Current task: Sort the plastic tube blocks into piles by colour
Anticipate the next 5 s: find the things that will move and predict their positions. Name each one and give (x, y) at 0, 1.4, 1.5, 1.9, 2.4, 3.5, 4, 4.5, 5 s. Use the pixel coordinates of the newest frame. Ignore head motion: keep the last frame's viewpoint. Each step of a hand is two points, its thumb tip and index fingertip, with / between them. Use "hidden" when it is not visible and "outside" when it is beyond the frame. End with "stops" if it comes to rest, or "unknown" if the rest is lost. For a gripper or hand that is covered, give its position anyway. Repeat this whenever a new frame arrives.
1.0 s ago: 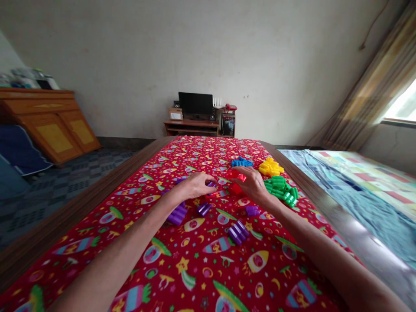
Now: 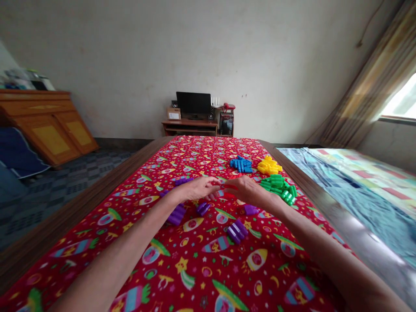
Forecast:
small purple tube block: (203, 208) (203, 208) (203, 208) (203, 208) (203, 208) (262, 206) hidden hidden hidden
bunch of purple tube blocks: (176, 211) (179, 200) (179, 201) (180, 206) (180, 205) (180, 205) (180, 205) (177, 208) (191, 203)
left hand: (222, 189)/(222, 188) (178, 181)/(186, 178) (180, 184)/(189, 181) (177, 184)/(191, 185) (178, 186)/(188, 186) (177, 187)/(188, 188) (177, 187)/(189, 189) (177, 187)/(188, 190) (200, 202)/(203, 196)
right hand: (225, 190)/(226, 193) (250, 216)/(240, 209) (255, 215)/(244, 210) (265, 218)/(261, 217) (247, 225)/(240, 223) (257, 211)/(258, 208) (224, 194)/(225, 199) (213, 190)/(210, 193) (219, 204)/(219, 209)

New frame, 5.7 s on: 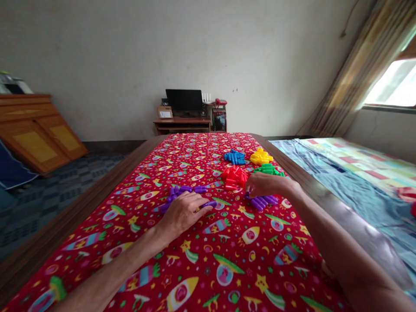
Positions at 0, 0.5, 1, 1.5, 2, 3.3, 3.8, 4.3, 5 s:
purple tube block: (208, 205) (237, 201) (248, 205) (248, 205) (248, 205) (248, 205) (248, 205) hidden hidden
purple tube block: hidden hidden hidden hidden (205, 205) (214, 209) stops
bunch of purple tube blocks: (179, 195) (179, 195) (179, 195) (192, 194) (195, 208) hidden (262, 204) stops
left hand: (212, 209)/(210, 206) (240, 203)/(241, 199) (235, 188)/(236, 189) (196, 200)/(194, 186) (200, 200)/(203, 195) (212, 206)/(213, 200) (185, 207)/(194, 202) (215, 200)/(209, 187) (205, 201)/(202, 186)
right hand: (251, 196)/(248, 197) (244, 165)/(244, 172) (246, 161)/(246, 169) (217, 203)/(212, 205) (218, 203)/(210, 202) (236, 188)/(234, 193) (244, 183)/(248, 188) unknown

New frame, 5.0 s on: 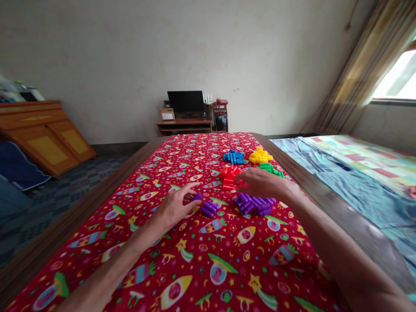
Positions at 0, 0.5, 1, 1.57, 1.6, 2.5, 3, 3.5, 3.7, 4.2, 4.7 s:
purple tube block: (209, 209) (209, 209) (209, 209) (209, 209) (209, 209) (208, 212) (208, 213) (250, 203) hidden hidden hidden
bunch of purple tube blocks: (254, 205) (254, 205) (254, 205) (254, 205) (254, 205) (254, 205) (254, 205) (260, 201) (264, 199) (255, 201) (256, 205)
left hand: (201, 201)/(199, 187) (203, 208)/(204, 198) (186, 209)/(190, 199) (203, 209)/(204, 200) (199, 211)/(200, 202) (208, 201)/(211, 193) (213, 218)/(216, 207) (258, 223)/(266, 213) (262, 217)/(269, 204) (230, 217)/(237, 199) (257, 226)/(252, 192)
right hand: (238, 190)/(235, 187) (240, 194)/(241, 197) (243, 183)/(242, 187) (234, 199)/(235, 202) (240, 198)/(240, 201) (205, 211)/(195, 208) (243, 184)/(237, 190) (245, 161)/(239, 164) (247, 159)/(241, 161) (259, 174)/(267, 186) (260, 193)/(252, 188)

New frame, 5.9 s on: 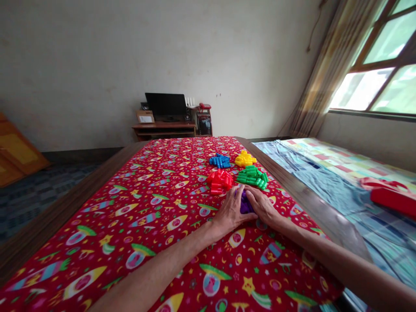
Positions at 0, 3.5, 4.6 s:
bunch of purple tube blocks: (246, 203) (240, 207) (173, 208)
bunch of red tube blocks: (220, 181) (214, 188) (183, 177)
bunch of green tube blocks: (253, 178) (232, 171) (238, 172)
bunch of yellow tube blocks: (245, 159) (207, 162) (207, 164)
bunch of blue tube blocks: (220, 161) (199, 159) (201, 157)
left hand: (257, 217)/(245, 187) (128, 197)/(131, 198) (191, 191)/(193, 186)
right hand: (246, 191)/(239, 190) (199, 142)/(193, 153) (234, 160)/(234, 167)

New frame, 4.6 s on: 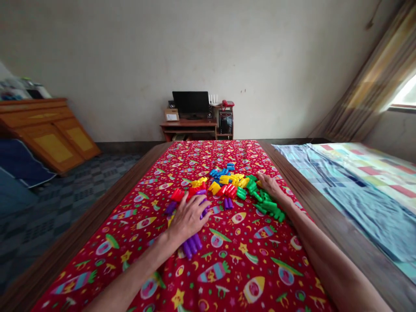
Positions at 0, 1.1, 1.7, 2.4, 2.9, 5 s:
bunch of purple tube blocks: (190, 230) (184, 235) (164, 221) (190, 216) (169, 216) (157, 235)
bunch of red tube blocks: (202, 192) (197, 223) (175, 214) hidden hidden hidden
bunch of green tube blocks: (263, 199) (223, 219) (208, 210) (184, 198) (185, 186) (173, 199)
bunch of yellow tube blocks: (228, 182) (190, 203) (180, 198) (163, 195) hidden hidden
bunch of blue tube blocks: (222, 172) (180, 192) (190, 200) (163, 205) (166, 205) (148, 217)
left hand: (208, 211)/(212, 204) (163, 187)/(169, 180) (235, 219)/(237, 214) (208, 240)/(214, 226) (194, 176)/(195, 170) (173, 184)/(178, 183)
right hand: (258, 175)/(257, 182) (184, 184)/(178, 187) (255, 179)/(254, 180) (256, 178)/(254, 179) (256, 178)/(255, 180) (268, 178)/(268, 176)

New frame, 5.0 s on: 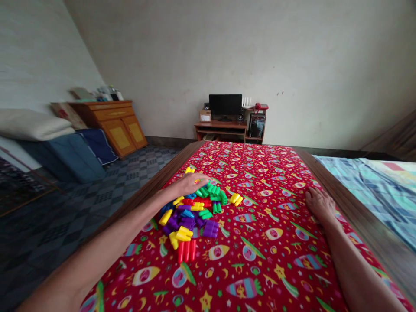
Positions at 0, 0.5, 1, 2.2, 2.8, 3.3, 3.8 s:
bunch of purple tube blocks: (188, 225) (188, 225) (198, 227) (190, 224) (213, 231) stops
bunch of green tube blocks: (213, 197) (216, 198) (216, 198) (216, 198) (237, 201) (248, 203) (258, 220)
bunch of blue tube blocks: (182, 206) (181, 203) (180, 204) (191, 202) (214, 200) (218, 209) (212, 221)
left hand: (207, 181)/(211, 180) (201, 183)/(206, 183) (188, 252)/(200, 227) (178, 204)/(180, 187) (201, 167)/(207, 163) (237, 181)/(245, 185) (232, 159)/(235, 160)

